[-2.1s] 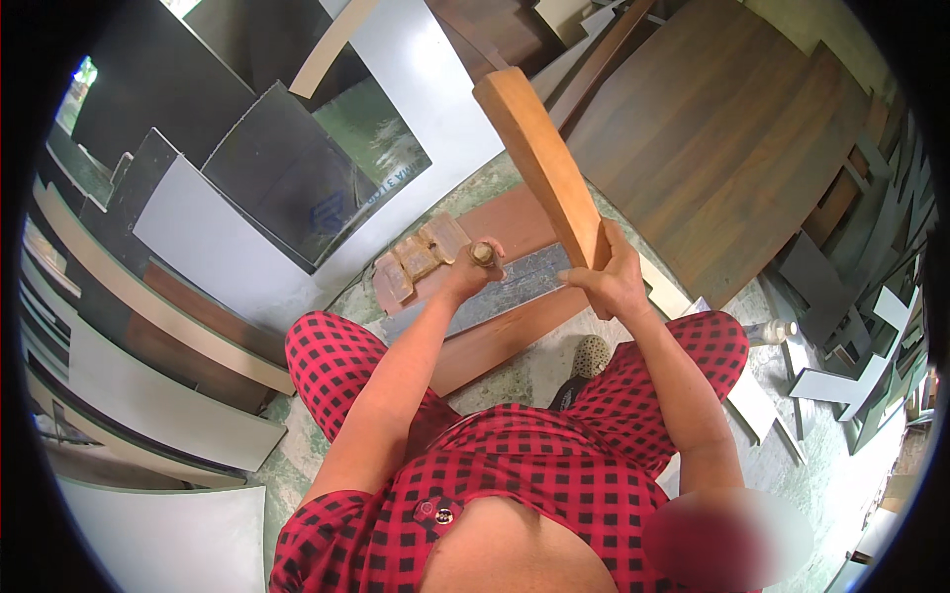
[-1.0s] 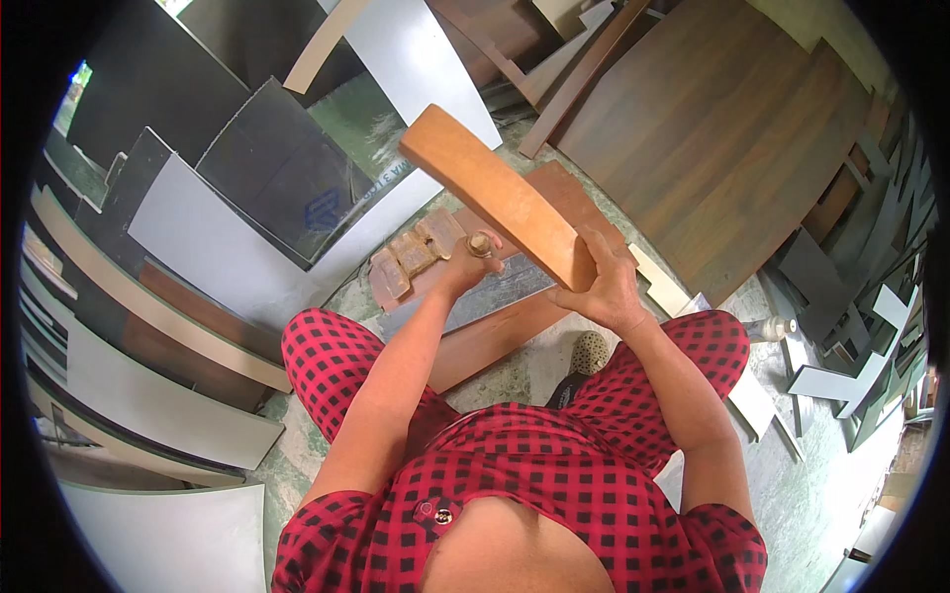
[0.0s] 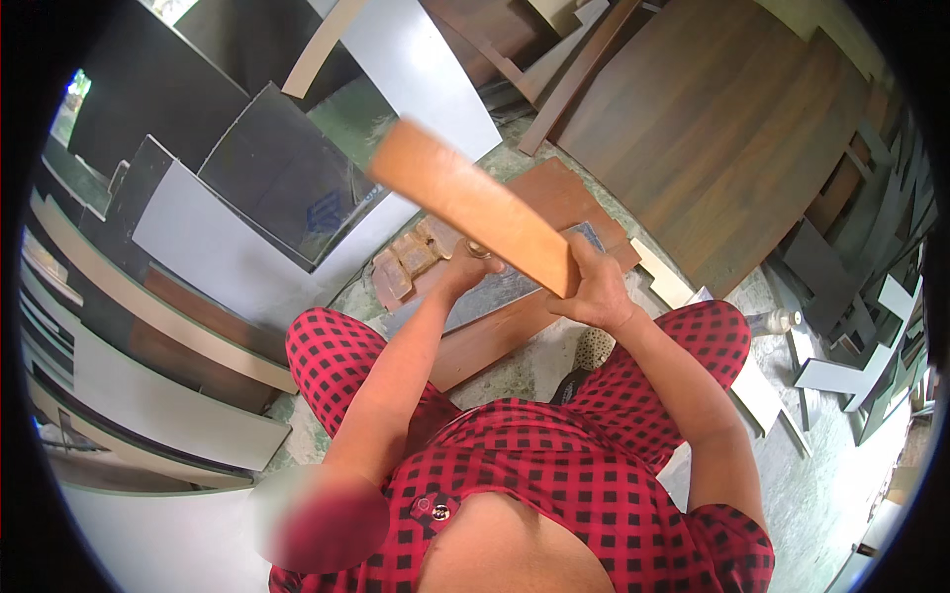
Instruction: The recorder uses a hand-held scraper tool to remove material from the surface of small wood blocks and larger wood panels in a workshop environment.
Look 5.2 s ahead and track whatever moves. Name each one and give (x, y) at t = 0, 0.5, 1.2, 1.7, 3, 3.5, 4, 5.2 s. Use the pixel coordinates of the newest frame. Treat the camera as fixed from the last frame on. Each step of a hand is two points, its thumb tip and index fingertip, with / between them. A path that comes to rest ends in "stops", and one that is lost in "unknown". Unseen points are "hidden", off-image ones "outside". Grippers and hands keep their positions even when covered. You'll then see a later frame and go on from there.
long orange-brown wooden block: (479, 209) (543, 179) (536, 164) (497, 177) (491, 227) (516, 181) (488, 202) (480, 225)
left hand: (501, 262)/(501, 245) (486, 244)/(474, 239) (504, 268)/(501, 252) (505, 269)/(502, 252) (503, 259)/(500, 244) (509, 254)/(495, 250) (508, 265)/(505, 253) (511, 266)/(509, 240)
right hand: (555, 298)/(560, 251) (557, 269)/(576, 233) (562, 271)/(587, 225) (555, 286)/(575, 222) (559, 295)/(566, 245) (561, 280)/(581, 229) (557, 290)/(569, 229) (559, 298)/(564, 244)

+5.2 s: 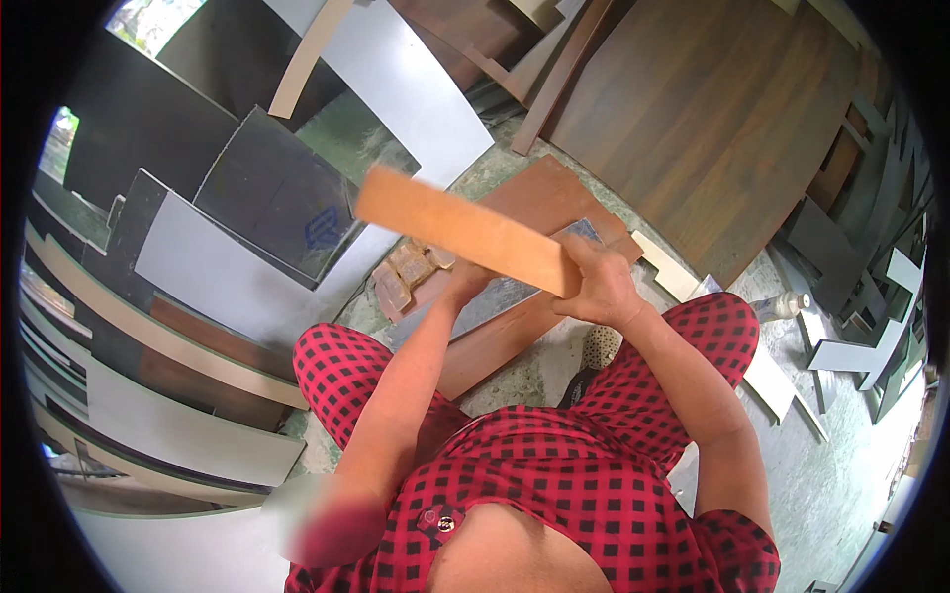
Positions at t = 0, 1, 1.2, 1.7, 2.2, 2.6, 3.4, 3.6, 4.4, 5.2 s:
long orange-brown wooden block: (472, 233) (518, 177) (507, 178) (501, 182) (498, 186) (484, 196) (478, 213) (476, 213) (673, 161) (693, 180)
wooden-handled chisel: hidden (483, 259) (484, 259) (482, 256) (490, 257) (492, 255) (488, 260) (486, 262) (340, 271) (390, 255)
left hand: (510, 269)/(506, 243) (498, 269)/(494, 247) (496, 272)/(493, 245) (493, 272)/(495, 252) (499, 275)/(499, 253) (502, 272)/(500, 258) (501, 268)/(495, 260) (501, 266)/(499, 252) (327, 239)/(329, 248) (386, 233)/(382, 231)
right hand: (558, 300)/(559, 245) (556, 277)/(577, 231) (553, 279)/(575, 229) (552, 281)/(573, 230) (553, 283)/(570, 225) (552, 285)/(569, 222) (551, 294)/(564, 228) (547, 295)/(561, 231) (691, 139)/(672, 144) (712, 159)/(686, 163)

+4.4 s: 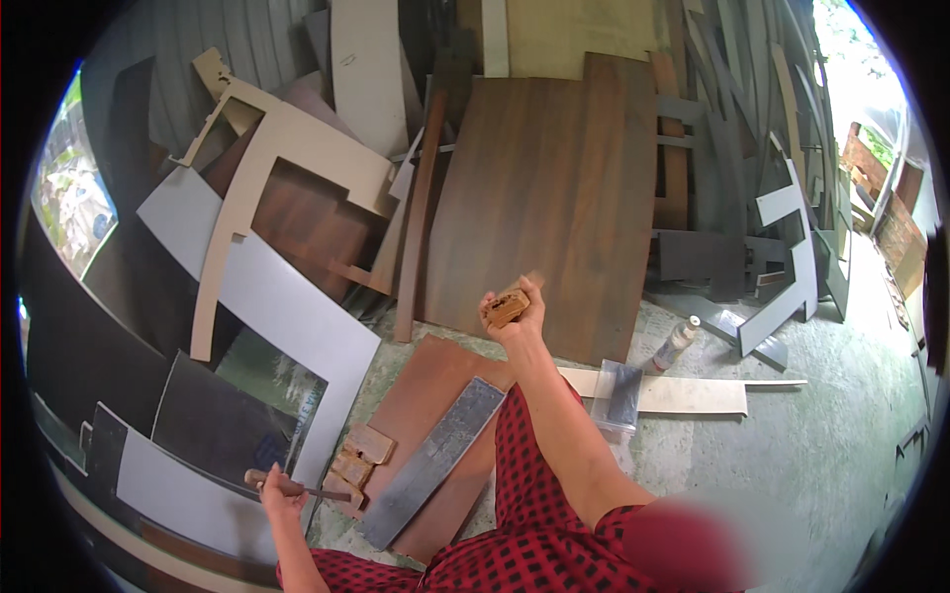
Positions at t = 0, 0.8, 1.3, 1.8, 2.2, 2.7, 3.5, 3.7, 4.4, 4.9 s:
long orange-brown wooden block: (511, 302) (536, 305) (540, 308) (537, 310) (531, 312) (529, 312) (536, 309) (531, 310) (515, 275) (512, 285)
wooden-handled chisel: (294, 488) (330, 464) (333, 465) (335, 466) (338, 466) (339, 466) (339, 466) (336, 466) (344, 464) (350, 460)
left hand: (274, 463)/(278, 470) (319, 447)/(316, 446) (329, 447)/(324, 446) (331, 448)/(326, 447) (335, 450)/(330, 447) (335, 448)/(332, 447) (332, 445)/(330, 444) (332, 444)/(329, 444) (341, 446)/(335, 444) (350, 444)/(342, 442)
right hand: (516, 277)/(505, 288) (541, 282)/(526, 294) (551, 281)/(535, 295) (547, 282)/(531, 296) (541, 283)/(526, 299) (536, 283)/(522, 300) (539, 287)/(521, 303) (537, 288)/(520, 304) (511, 294)/(499, 297) (507, 296)/(492, 302)

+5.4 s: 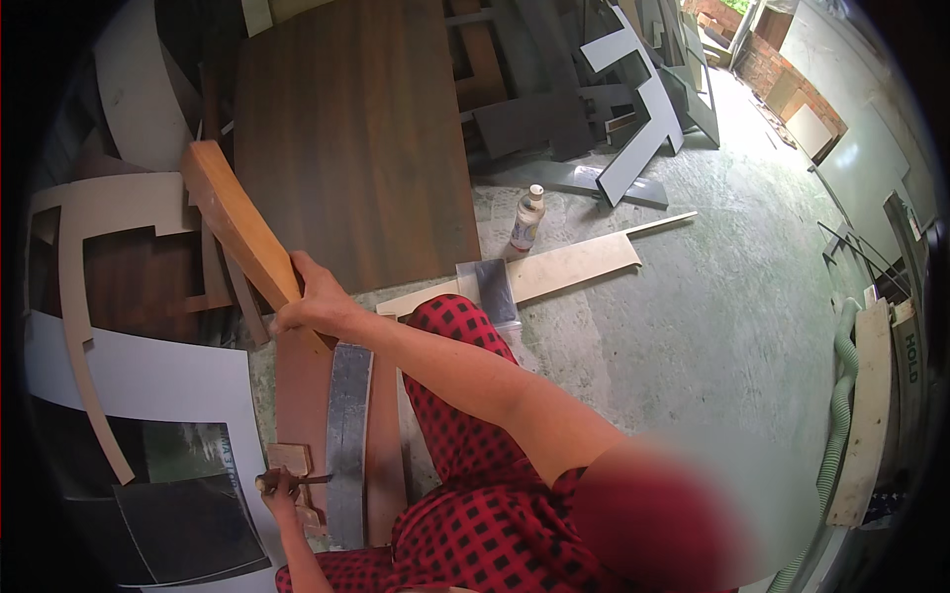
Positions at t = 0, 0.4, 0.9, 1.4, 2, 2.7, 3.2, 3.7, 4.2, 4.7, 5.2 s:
long orange-brown wooden block: (254, 243) (265, 242) (262, 250) (261, 265) (251, 292) (244, 448) (241, 446) (243, 396) (234, 411) (256, 454) (252, 418)
wooden-handled chisel: (292, 482) (292, 482) (295, 480) (292, 474) (304, 453) (300, 448) (303, 449) (302, 456) (306, 451) (313, 450) (304, 452)
left hand: (281, 470)/(276, 470) (284, 472)/(279, 472) (296, 477)/(290, 469) (293, 464)/(285, 463) (308, 444)/(299, 442) (313, 438)/(309, 434) (315, 436)/(312, 434) (303, 447)/(296, 444) (312, 443)/(304, 441) (323, 439)/(316, 435) (315, 442)/(306, 442)
right hand: (279, 326)/(286, 270) (277, 315)/(290, 273) (276, 320)/(288, 276) (287, 325)/(292, 295) (289, 355)/(288, 315) (336, 437)/(285, 403) (333, 442)/(287, 410) (321, 422)/(290, 377) (326, 430)/(285, 382) (342, 434)/(297, 407) (334, 418)/(298, 381)

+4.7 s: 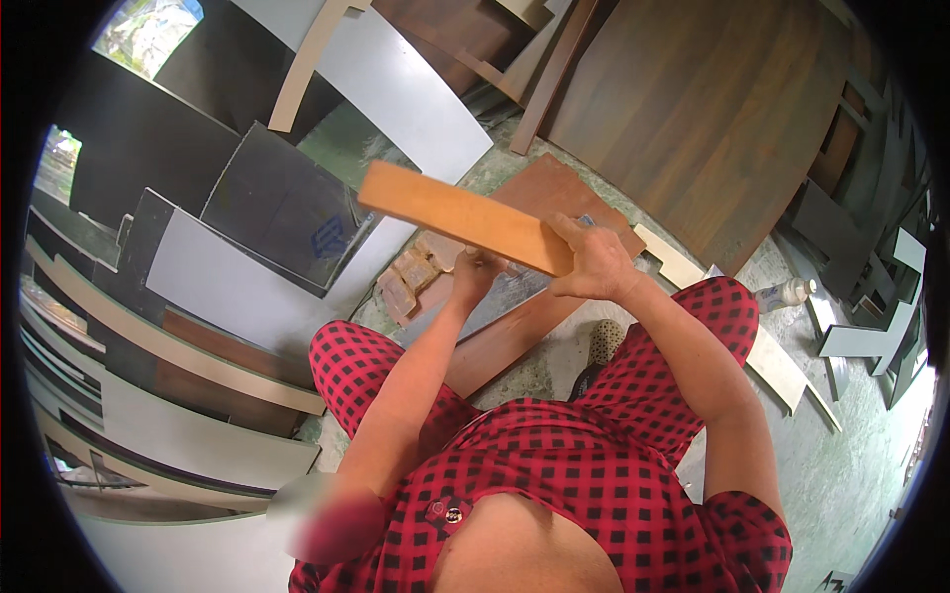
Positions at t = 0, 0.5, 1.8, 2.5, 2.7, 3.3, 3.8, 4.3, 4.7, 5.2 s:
long orange-brown wooden block: (466, 216) (497, 190) (480, 199) (471, 159) (508, 163) (534, 147) (605, 116) (574, 131) (550, 132) (441, 253)
wooden-handled chisel: (484, 262) (478, 257) (500, 263) (480, 273) (471, 273) (460, 273) (455, 261) (462, 261) stops
left hand: (503, 263)/(499, 255) (498, 260)/(489, 252) (512, 277)/(503, 260) (500, 284)/(484, 268) (492, 282)/(479, 269) (473, 277)/(466, 266) (452, 256)/(450, 248) (467, 258)/(460, 247) (477, 259)/(469, 249) (484, 258)/(480, 249)
right hand: (561, 282)/(550, 224) (570, 264)/(570, 208) (557, 257)/(544, 196) (504, 230)/(511, 191) (511, 214)/(516, 195) (516, 176)/(527, 172) (575, 147)/(588, 147) (565, 171)/(574, 161) (552, 199)/(563, 167) (534, 300)/(519, 237)

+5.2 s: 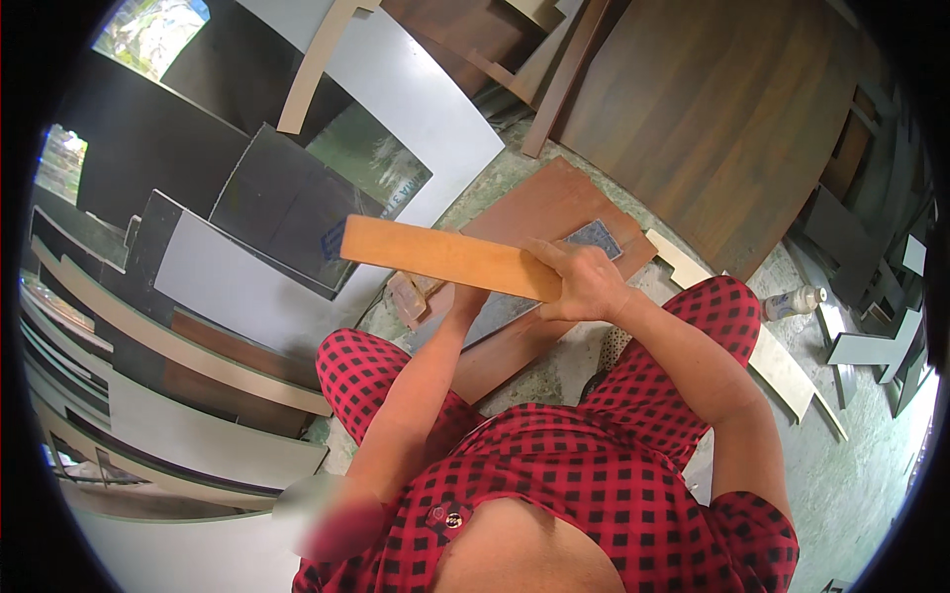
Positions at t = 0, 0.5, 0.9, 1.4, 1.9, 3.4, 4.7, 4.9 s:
long orange-brown wooden block: (453, 259) (454, 236) (485, 235) (513, 186) (509, 183) (566, 173) (517, 178) (574, 91)
wooden-handled chisel: (480, 264) (483, 264) (485, 263) (484, 260) (508, 266) (479, 254) (497, 258) (484, 247)
left hand: (496, 263)/(492, 253) (502, 255)/(499, 245) (503, 258)/(495, 253) (498, 260)/(488, 251) (521, 276)/(514, 260) (484, 247)/(480, 244) (510, 264)/(501, 259) (495, 259)/(480, 248)
right hand: (546, 308)/(531, 244) (555, 295)/(539, 232) (562, 291)/(554, 232) (572, 268)/(580, 202) (569, 267)/(577, 203) (592, 257)/(603, 208) (575, 256)/(575, 204) (601, 175)/(605, 146)

